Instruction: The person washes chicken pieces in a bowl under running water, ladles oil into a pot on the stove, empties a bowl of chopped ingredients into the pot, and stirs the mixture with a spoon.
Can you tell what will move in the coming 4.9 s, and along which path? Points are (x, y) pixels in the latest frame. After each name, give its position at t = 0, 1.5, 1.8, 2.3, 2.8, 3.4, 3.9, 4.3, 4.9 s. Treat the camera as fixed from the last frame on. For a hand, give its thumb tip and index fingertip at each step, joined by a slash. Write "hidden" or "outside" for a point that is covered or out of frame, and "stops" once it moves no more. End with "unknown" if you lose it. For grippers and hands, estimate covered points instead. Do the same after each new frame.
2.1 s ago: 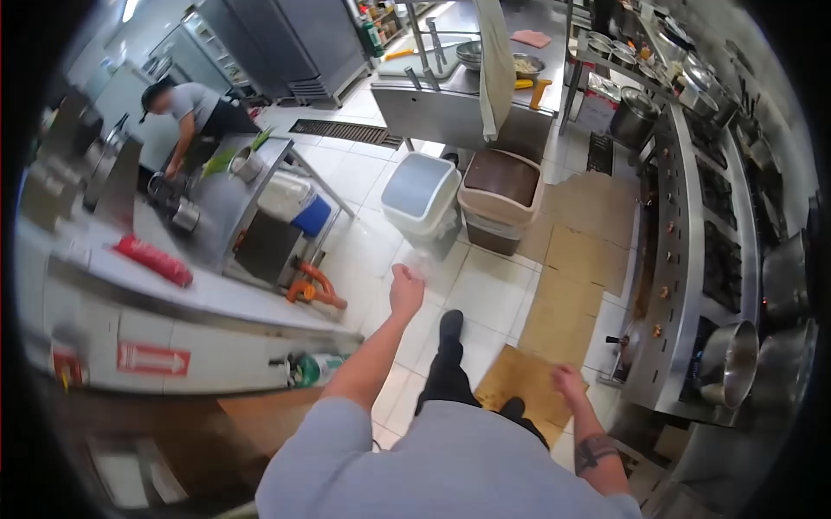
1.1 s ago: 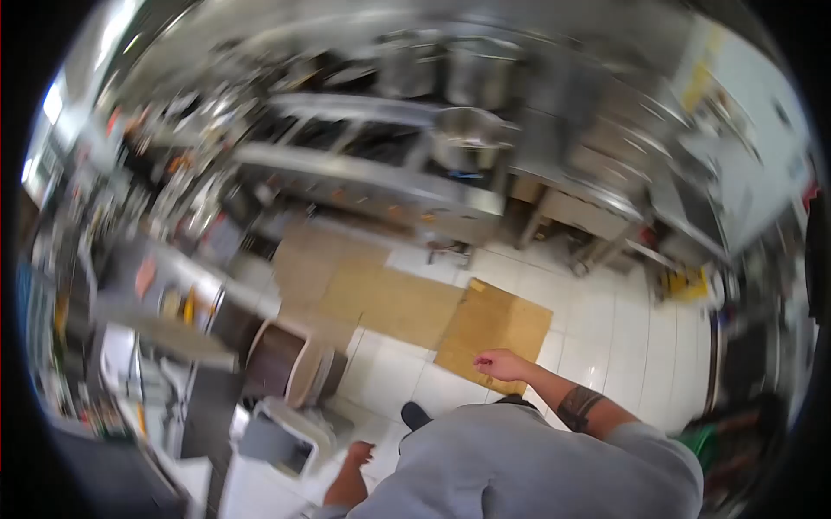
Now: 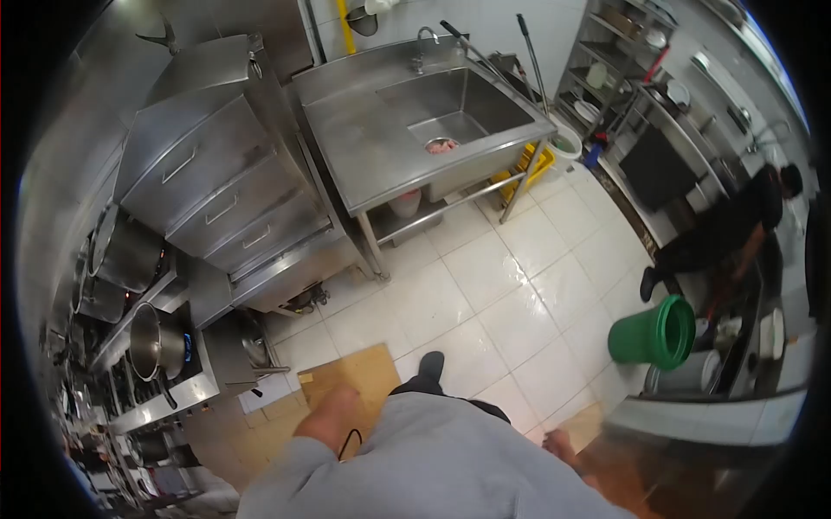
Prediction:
metal bowl of chicken pieces: (441, 145) (444, 164) (443, 143) (430, 131) (430, 130) (435, 132) (431, 96) (428, 85) (436, 91)
left hand: (363, 396)/(359, 393) (442, 163)/(438, 168) (444, 139)/(439, 143) (432, 128)/(428, 131) (424, 118)/(425, 120) (434, 133)/(430, 135) (430, 96)/(428, 99) (432, 84)/(428, 85) (435, 90)/(432, 90)
right hand: (544, 433)/(542, 433) (426, 57)/(420, 52) (429, 71)/(427, 65) (431, 69)/(431, 74) (434, 73)/(432, 78) (420, 44)/(424, 56) (422, 47)/(428, 58) (433, 66)/(428, 55) (435, 65)/(431, 67)

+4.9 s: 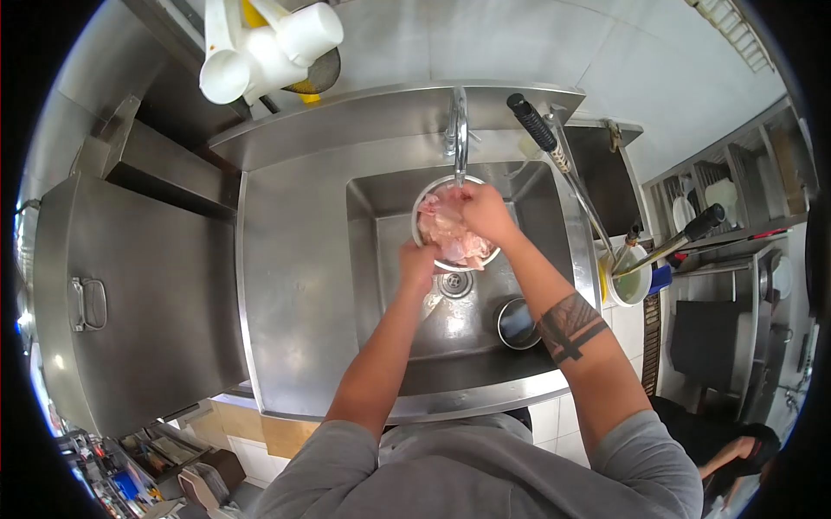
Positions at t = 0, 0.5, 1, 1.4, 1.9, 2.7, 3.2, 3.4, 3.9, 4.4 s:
left hand: (440, 250)/(438, 238) (440, 242)/(435, 229) (438, 243)/(434, 231) (443, 241)/(437, 230) (439, 246)/(437, 232) (438, 257)/(435, 239) (436, 262)/(434, 249) (425, 257)/(423, 243) (431, 261)/(431, 248) (433, 271)/(434, 259)
right hand: (458, 203)/(451, 197) (441, 186)/(446, 185) (445, 189)/(447, 192) (445, 185)/(445, 191) (443, 228)/(458, 179) (471, 258)/(466, 225) (458, 228)/(456, 202) (445, 255)/(434, 215) (454, 234)/(454, 199) (454, 276)/(452, 220)

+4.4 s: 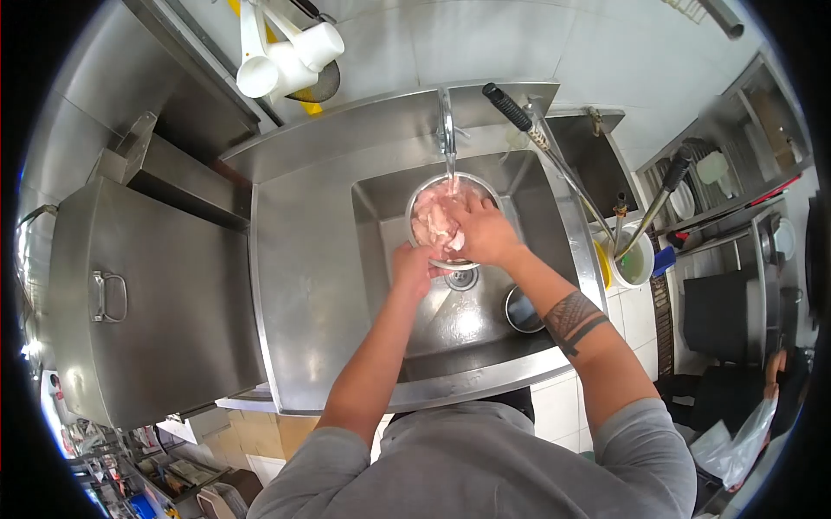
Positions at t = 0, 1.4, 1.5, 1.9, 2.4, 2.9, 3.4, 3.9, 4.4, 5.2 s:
metal bowl of chicken pieces: (453, 221) (480, 233) (481, 232) (470, 236) (449, 213) (453, 187) (445, 207) (396, 291) (355, 322) (355, 324)
left hand: (436, 250)/(436, 241) (455, 263)/(453, 245) (459, 261)/(455, 243) (449, 264)/(447, 252) (437, 243)/(434, 236) (443, 215)/(438, 205) (432, 236)/(428, 229) (383, 327)/(380, 316) (329, 359)/(336, 346) (394, 482)/(398, 478)
right hand: (456, 252)/(448, 201) (486, 261)/(488, 235) (482, 259)/(490, 226) (461, 231)/(460, 217) (459, 197)/(454, 191) (445, 168)/(441, 168) (454, 128)/(454, 134) (509, 272)/(507, 271) (545, 323)/(544, 326) (564, 474)/(561, 478)

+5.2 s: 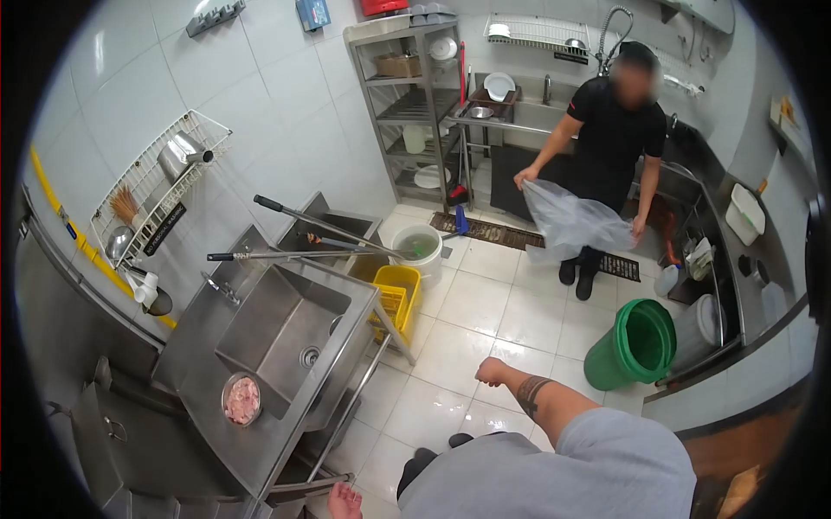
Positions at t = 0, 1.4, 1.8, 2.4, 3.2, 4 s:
left hand: (339, 485)/(344, 482) outside unknown

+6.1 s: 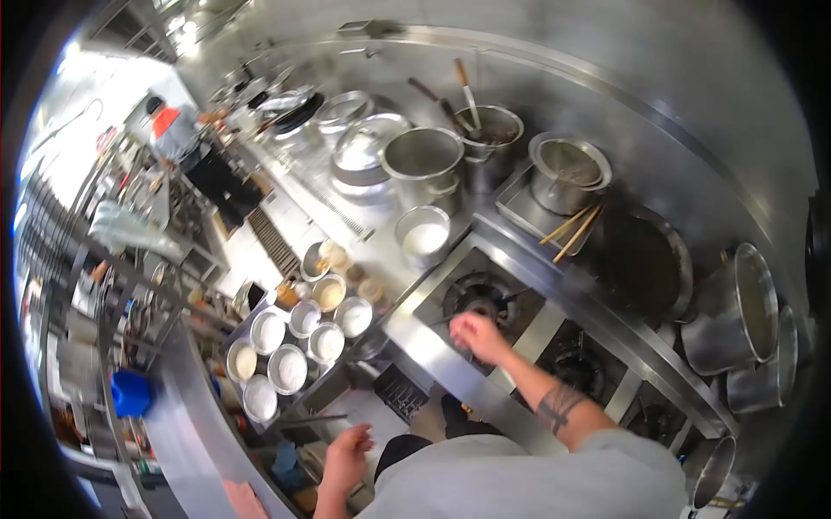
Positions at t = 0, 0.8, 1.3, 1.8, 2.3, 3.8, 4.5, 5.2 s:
ladle with dark wooden handle: (457, 119) (457, 119) (495, 115) (469, 109) (465, 112) (475, 114) stops
metal utensil with dark brown handle: hidden hidden hidden hidden hidden (482, 95) (482, 80) (435, 98)

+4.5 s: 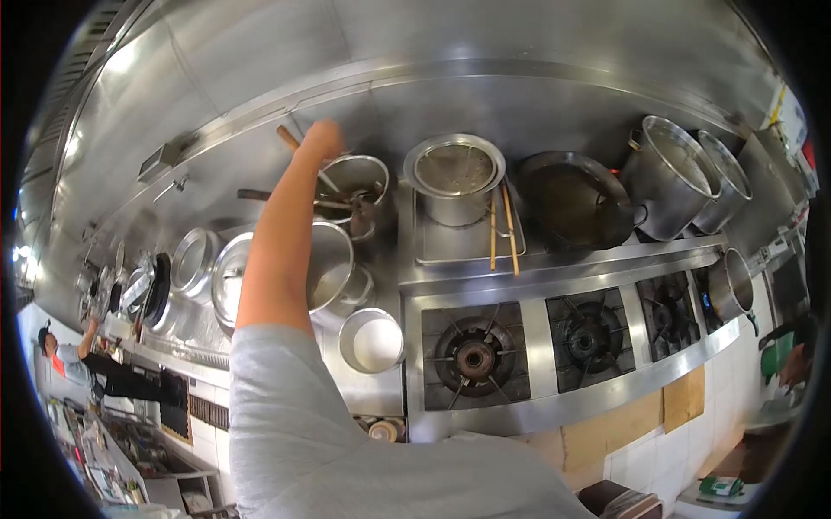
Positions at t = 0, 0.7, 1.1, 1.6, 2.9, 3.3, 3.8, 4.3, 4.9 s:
metal utensil with dark brown handle: (326, 145) (287, 204) (287, 204) (287, 204) hidden hidden hidden hidden hidden
long metal spoon with black handle: hidden (312, 185) (311, 168) (365, 116) (691, 486) (675, 493) (714, 458) (744, 438) (745, 423)
left hand: (339, 149)/(332, 146) (333, 191)/(324, 180) (321, 177)/(319, 178) (324, 144)/(316, 164) (663, 432)/(668, 429) (697, 397)/(693, 400) (746, 363)/(741, 362) (758, 317)/(756, 327) (751, 338)/(749, 346)
right hand: (597, 499)/(587, 498) (589, 500)/(585, 500) (583, 490)/(580, 490) (578, 473)/(578, 471) (673, 504)/(670, 508) (668, 505)/(667, 506) (709, 471)/(708, 473) (741, 451)/(740, 453) (749, 433)/(749, 434)

